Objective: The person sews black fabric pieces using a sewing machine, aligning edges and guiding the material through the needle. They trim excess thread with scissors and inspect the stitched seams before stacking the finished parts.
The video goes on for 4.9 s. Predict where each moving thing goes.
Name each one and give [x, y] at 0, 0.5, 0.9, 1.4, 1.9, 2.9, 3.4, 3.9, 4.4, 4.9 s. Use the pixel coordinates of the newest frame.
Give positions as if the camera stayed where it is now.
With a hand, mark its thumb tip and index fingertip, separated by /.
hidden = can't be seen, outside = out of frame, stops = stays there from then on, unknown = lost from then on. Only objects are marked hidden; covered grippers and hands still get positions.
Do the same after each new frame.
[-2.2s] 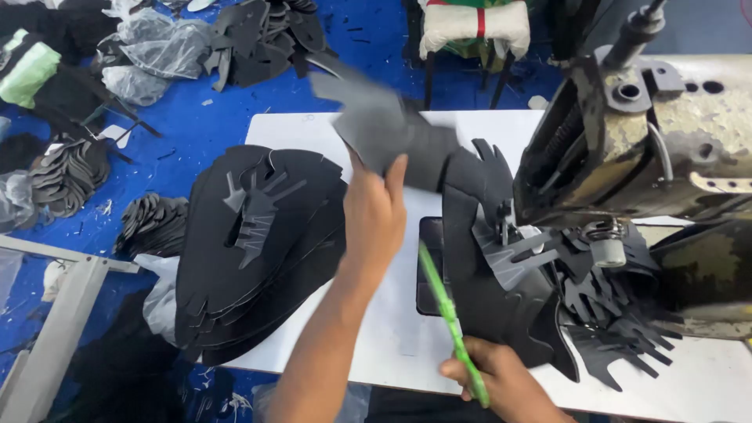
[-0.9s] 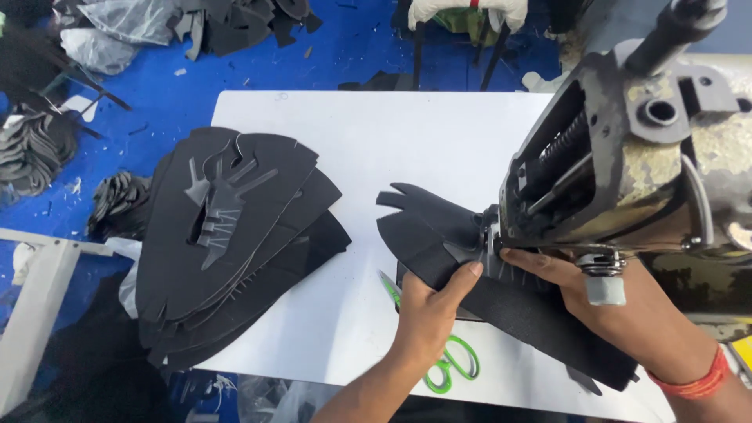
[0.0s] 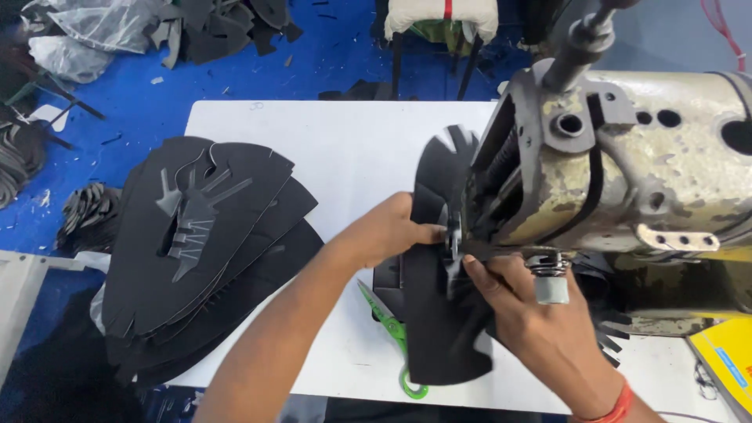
black shoe upper with gray overlay: [458, 264] [442, 270] [443, 267] [462, 278] [458, 287] [450, 289] [448, 287] [453, 290] stops
left hand: [445, 230]/[418, 223] [444, 226]/[442, 217] [450, 228]/[464, 220] [452, 247]/[433, 190] [446, 274]/[452, 214] [436, 263]/[456, 216] [457, 282]/[457, 217] [453, 276]/[455, 216] [451, 279]/[456, 216] [454, 283]/[451, 217]
right hand: [503, 297]/[468, 259] [488, 295]/[459, 261] [503, 279]/[495, 256] [493, 284]/[487, 266] [477, 281]/[466, 257] [499, 295]/[464, 267] [490, 292]/[465, 266] [483, 286]/[486, 271] [480, 295]/[468, 277] [504, 293]/[502, 261]

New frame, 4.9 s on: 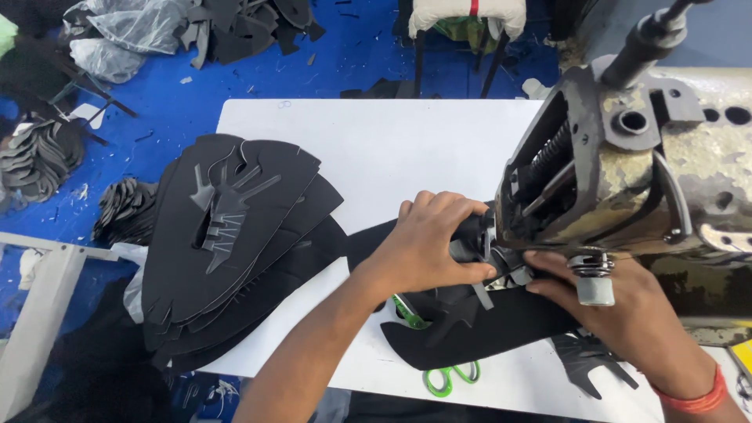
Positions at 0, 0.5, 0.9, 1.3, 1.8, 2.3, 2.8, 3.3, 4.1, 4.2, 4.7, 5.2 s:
black shoe upper with gray overlay: [489, 288] [490, 294] [487, 282] [489, 281] [487, 282] [483, 282] [496, 283] [486, 272] [483, 263] stops
left hand: [487, 281]/[484, 214] [489, 282]/[484, 217] [476, 273]/[488, 214] [472, 270]/[493, 216] [474, 272]/[505, 211] [469, 274]/[500, 223] [475, 272]/[498, 213] [473, 261]/[476, 217] [478, 270]/[449, 200] [477, 270]/[443, 198] [479, 270]/[445, 202] [467, 268]/[470, 203]
right hand: [539, 292]/[538, 260] [535, 294]/[510, 269] [522, 302]/[503, 272] [518, 296]/[499, 266] [517, 292]/[498, 263] [516, 296]/[492, 264] [547, 306]/[571, 276] [590, 275]/[602, 259] [526, 267]/[526, 257] [524, 269]/[523, 256] [520, 273]/[510, 250] [525, 283]/[500, 251]

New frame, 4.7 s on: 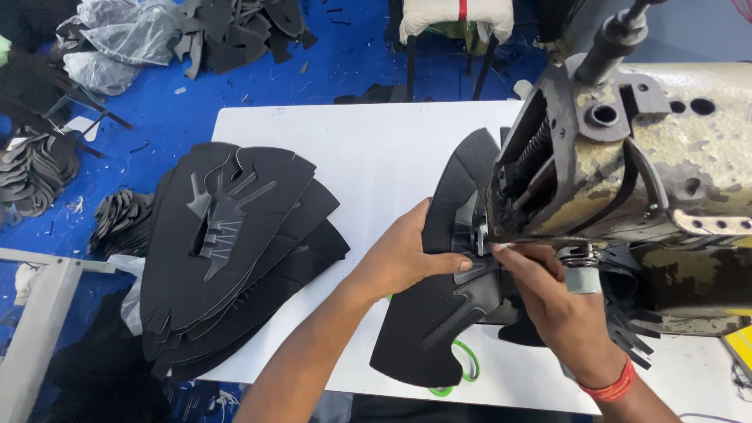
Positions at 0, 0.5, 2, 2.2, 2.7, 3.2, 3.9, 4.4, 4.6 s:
left hand: [472, 269]/[437, 203] [460, 268]/[461, 203] [465, 266]/[459, 207] [463, 255]/[461, 228] [478, 281]/[465, 250] [480, 285]/[480, 282] [476, 279]/[471, 274] [469, 260]/[467, 241] [471, 250]/[461, 227]
right hand: [512, 271]/[501, 248] [518, 281]/[492, 250] [519, 277]/[496, 246] [520, 274]/[502, 247] [527, 280]/[541, 270] [542, 276]/[534, 253] [548, 297]/[500, 267] [515, 317]/[493, 279] [495, 323]/[488, 285]

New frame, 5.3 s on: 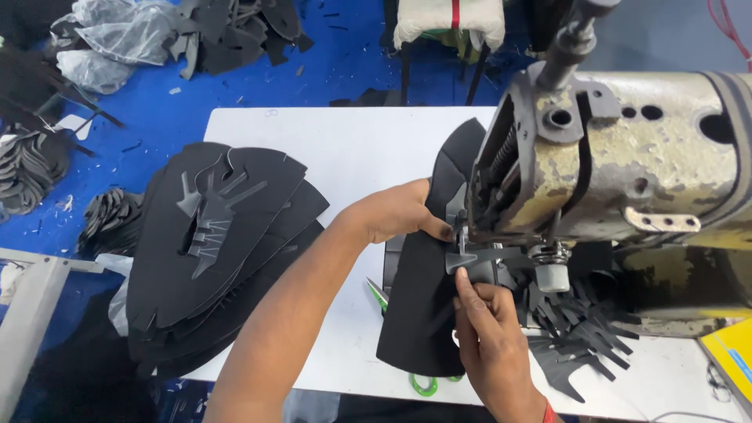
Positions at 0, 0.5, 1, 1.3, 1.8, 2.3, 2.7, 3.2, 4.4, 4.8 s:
black shoe upper with gray overlay: [455, 256] [462, 256] [472, 262] [480, 259] [494, 271] [499, 287] [497, 285] [476, 261] [468, 268] [465, 267]
left hand: [453, 240]/[461, 210] [468, 220]/[473, 211] [464, 212]/[479, 209] [473, 204]/[477, 200] [473, 202]/[478, 188] [437, 293]/[403, 325] [445, 258]/[446, 226] [456, 274]/[452, 229] [446, 264]/[448, 243] [445, 263]/[444, 237]
right hand: [459, 309]/[458, 273] [465, 318]/[470, 280] [581, 265]/[616, 262] [585, 269]/[617, 266] [578, 293]/[589, 281] [524, 353]/[523, 343] [491, 372]/[496, 372] [475, 288]/[475, 259] [492, 296]/[462, 259] [487, 294]/[466, 267]

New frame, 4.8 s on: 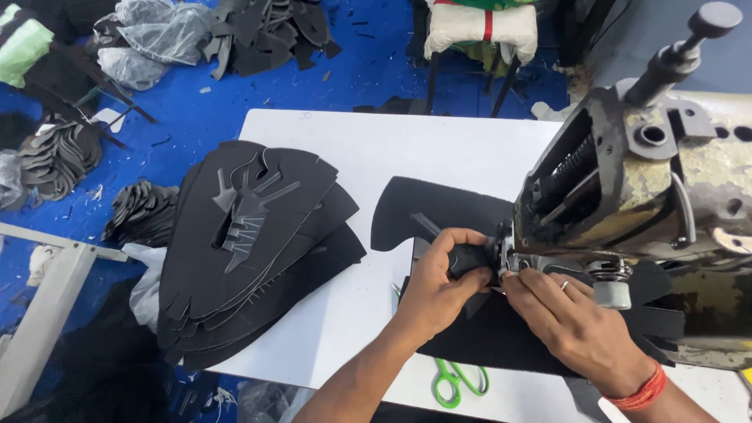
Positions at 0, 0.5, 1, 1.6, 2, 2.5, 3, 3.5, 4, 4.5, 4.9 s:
left hand: [487, 271]/[486, 245] [494, 264]/[484, 246] [495, 263]/[480, 247] [485, 264]/[481, 259] [496, 267]/[484, 259] [502, 272]/[490, 257] [493, 266]/[491, 254] [487, 262]/[490, 254] [494, 263]/[494, 250] [495, 262]/[496, 252] [503, 271]/[495, 250]
right hand: [528, 305]/[508, 276] [535, 311]/[502, 275] [547, 308]/[503, 269] [523, 306]/[509, 280] [525, 301]/[516, 278] [548, 264]/[554, 249] [547, 306]/[510, 269] [532, 297]/[513, 275] [527, 301]/[511, 277] [521, 298]/[512, 278] [536, 300]/[525, 281]

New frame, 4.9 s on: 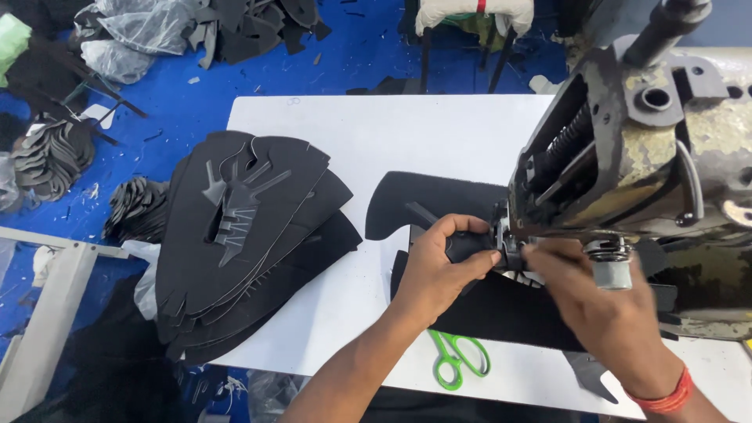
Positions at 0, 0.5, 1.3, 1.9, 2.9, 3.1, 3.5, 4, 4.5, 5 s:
black shoe upper with gray overlay: [511, 262] [517, 260] [517, 259] [512, 259] [515, 262] [517, 264] [513, 262] [519, 263] [534, 267] [513, 259]
left hand: [497, 254]/[490, 233] [501, 257]/[491, 234] [499, 259]/[493, 228] [483, 253]/[492, 224] [500, 261]/[489, 228] [504, 266]/[492, 230] [519, 267]/[493, 237] [520, 266]/[490, 229] [509, 256]/[503, 215] [487, 243]/[485, 209]
right hand: [532, 283]/[519, 264] [555, 236]/[561, 215] [535, 288]/[517, 266] [513, 280]/[508, 260] [550, 282]/[513, 257] [548, 280]/[515, 253] [562, 240]/[561, 223] [596, 208]/[591, 189] [623, 244]/[630, 225] [545, 277]/[514, 252]

